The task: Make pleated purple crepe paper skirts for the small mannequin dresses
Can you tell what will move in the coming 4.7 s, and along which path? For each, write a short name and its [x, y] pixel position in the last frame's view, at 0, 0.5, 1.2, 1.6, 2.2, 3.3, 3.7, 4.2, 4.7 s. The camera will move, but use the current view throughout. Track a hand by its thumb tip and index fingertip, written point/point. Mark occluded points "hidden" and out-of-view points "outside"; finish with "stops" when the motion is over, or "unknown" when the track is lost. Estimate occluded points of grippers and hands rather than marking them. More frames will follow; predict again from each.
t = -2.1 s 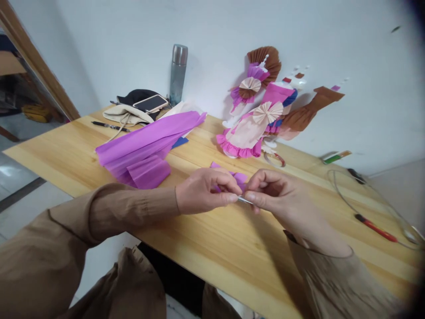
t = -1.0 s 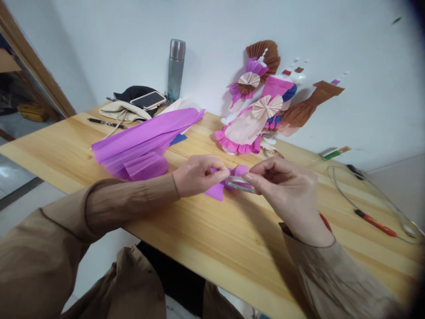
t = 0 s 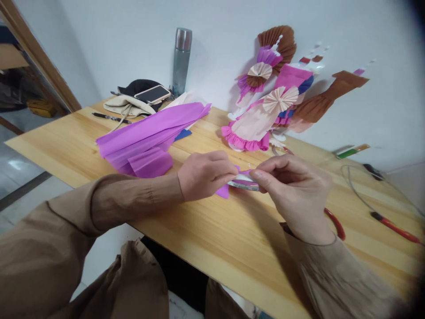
white double-sided tape roll: [243, 183] [242, 182] [253, 169] [246, 152] [218, 114] [227, 107] [219, 127] [215, 128] [212, 122]
narrow purple crepe paper scrap: [243, 176] [243, 176] [243, 176] [245, 164] [246, 152] [227, 134] [214, 121] stops
cut purple crepe paper strip: [223, 191] [223, 191] [223, 191] [223, 191] [223, 191] [217, 177] [218, 176] [220, 179] [226, 183]
left hand: [235, 176]/[236, 180] [232, 178]/[228, 181] [238, 176]/[230, 179] [235, 153]/[221, 160] [207, 109]/[206, 125] [222, 121]/[212, 133] [220, 136]/[214, 147] [217, 137]/[212, 148] [218, 132]/[212, 143]
right hand: [249, 168]/[257, 175] [247, 170]/[253, 177] [347, 155]/[289, 164] unknown

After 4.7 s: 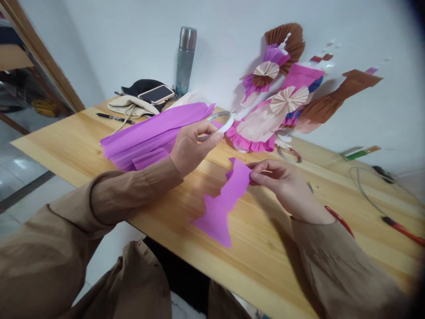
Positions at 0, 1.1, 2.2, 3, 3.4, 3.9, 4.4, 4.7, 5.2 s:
white double-sided tape roll: [218, 123] [220, 130] [224, 129] [224, 135] [227, 136] stops
cut purple crepe paper strip: [234, 186] [258, 147] [245, 166] [244, 173] [238, 183] [239, 206] [239, 204] [240, 206] [240, 203]
cut purple crepe paper strip: [214, 222] [216, 190] stops
left hand: [225, 134]/[219, 144] [226, 140]/[222, 149] [229, 139]/[221, 149] [228, 145]/[220, 153] [231, 146]/[221, 155] [229, 148]/[220, 155] stops
right hand: [247, 174]/[253, 177] [264, 161]/[270, 163] [257, 167]/[258, 165] [278, 167]/[267, 170] [249, 177]/[252, 180] [239, 189]/[238, 189] [240, 182]/[240, 185] [235, 181]/[233, 181] [239, 179]/[238, 184]

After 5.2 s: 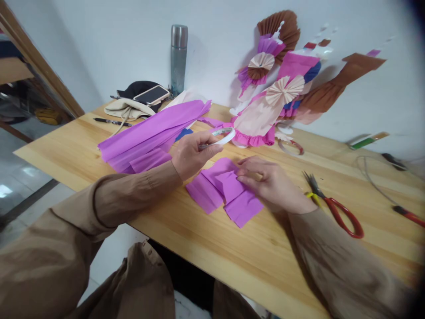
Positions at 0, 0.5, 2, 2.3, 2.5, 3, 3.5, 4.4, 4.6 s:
white double-sided tape roll: [221, 136] [211, 137] [215, 130] [215, 129] [217, 132] [218, 138] [220, 138] [217, 132] [219, 133]
cut purple crepe paper strip: [239, 199] [272, 222] stops
cut purple crepe paper strip: [209, 187] [209, 187] [234, 169] [243, 172] [242, 173] [247, 165] [223, 179] [244, 159] [317, 181]
left hand: [223, 146]/[217, 154] [214, 147]/[211, 150] [213, 135]/[213, 144] [212, 133]/[211, 141] [214, 137]/[214, 145] [213, 139]/[219, 147] [213, 143]/[220, 148] [212, 138]/[217, 142] [215, 139]/[221, 141]
right hand: [237, 176]/[237, 181] [247, 174]/[243, 175] [264, 168]/[270, 163] [257, 175]/[262, 171] [261, 163]/[260, 163] [253, 161]/[255, 150] [226, 181]/[221, 180] [267, 138]/[273, 140] [301, 121]/[310, 127]

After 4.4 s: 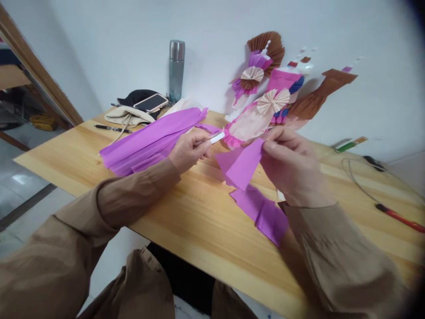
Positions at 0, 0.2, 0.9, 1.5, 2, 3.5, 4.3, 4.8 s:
white double-sided tape roll: [215, 138] [218, 139] [221, 144] [223, 151] [223, 154] stops
cut purple crepe paper strip: [242, 164] [293, 181] [261, 178] [244, 190] [241, 190] [233, 193] stops
left hand: [211, 144]/[216, 148] [214, 145]/[219, 147] [219, 150]/[222, 151] [224, 160]/[226, 166] [224, 165]/[229, 167] [220, 164]/[218, 170] [224, 166]/[223, 170] [224, 168]/[219, 173]
right hand: [261, 144]/[266, 147] [289, 130]/[297, 135] [256, 145]/[258, 141] [230, 163]/[234, 165] [226, 163]/[237, 167] [229, 170]/[230, 177] [229, 168]/[236, 173] [227, 168]/[237, 175]

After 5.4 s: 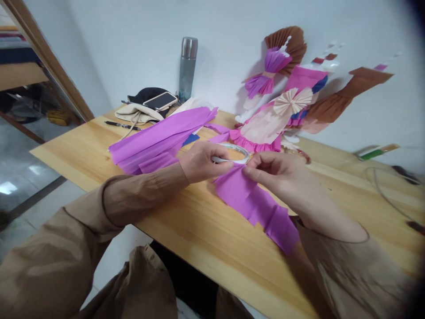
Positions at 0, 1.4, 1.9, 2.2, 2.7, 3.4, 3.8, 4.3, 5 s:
left hand: [230, 164]/[224, 171] [233, 170]/[229, 175] [234, 168]/[221, 174] [230, 164]/[223, 171] [232, 163]/[225, 172] [239, 171]/[230, 175] [231, 167]/[227, 174] [236, 167]/[220, 170] [231, 167]/[220, 172]
right hand: [240, 170]/[251, 178] [238, 166]/[253, 172] [237, 170]/[251, 179] [243, 170]/[252, 178] [240, 166]/[238, 170] [238, 167]/[254, 174] [243, 170]/[253, 174] [239, 172]/[247, 175] [262, 149]/[262, 166]

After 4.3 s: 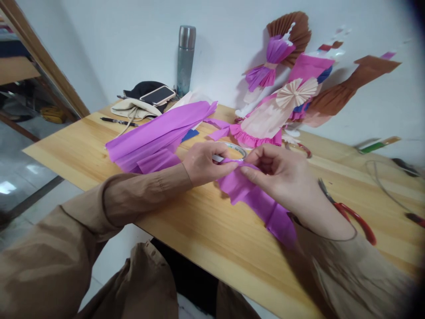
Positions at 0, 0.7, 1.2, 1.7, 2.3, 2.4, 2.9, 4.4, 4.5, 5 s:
right hand: [240, 167]/[248, 171] [264, 143]/[264, 161] [240, 164]/[246, 172] [239, 163]/[246, 165] [238, 162]/[250, 165] [237, 163]/[249, 165] [244, 160]/[245, 169] [242, 162]/[254, 169] [241, 164]/[249, 170] [238, 163]/[251, 164]

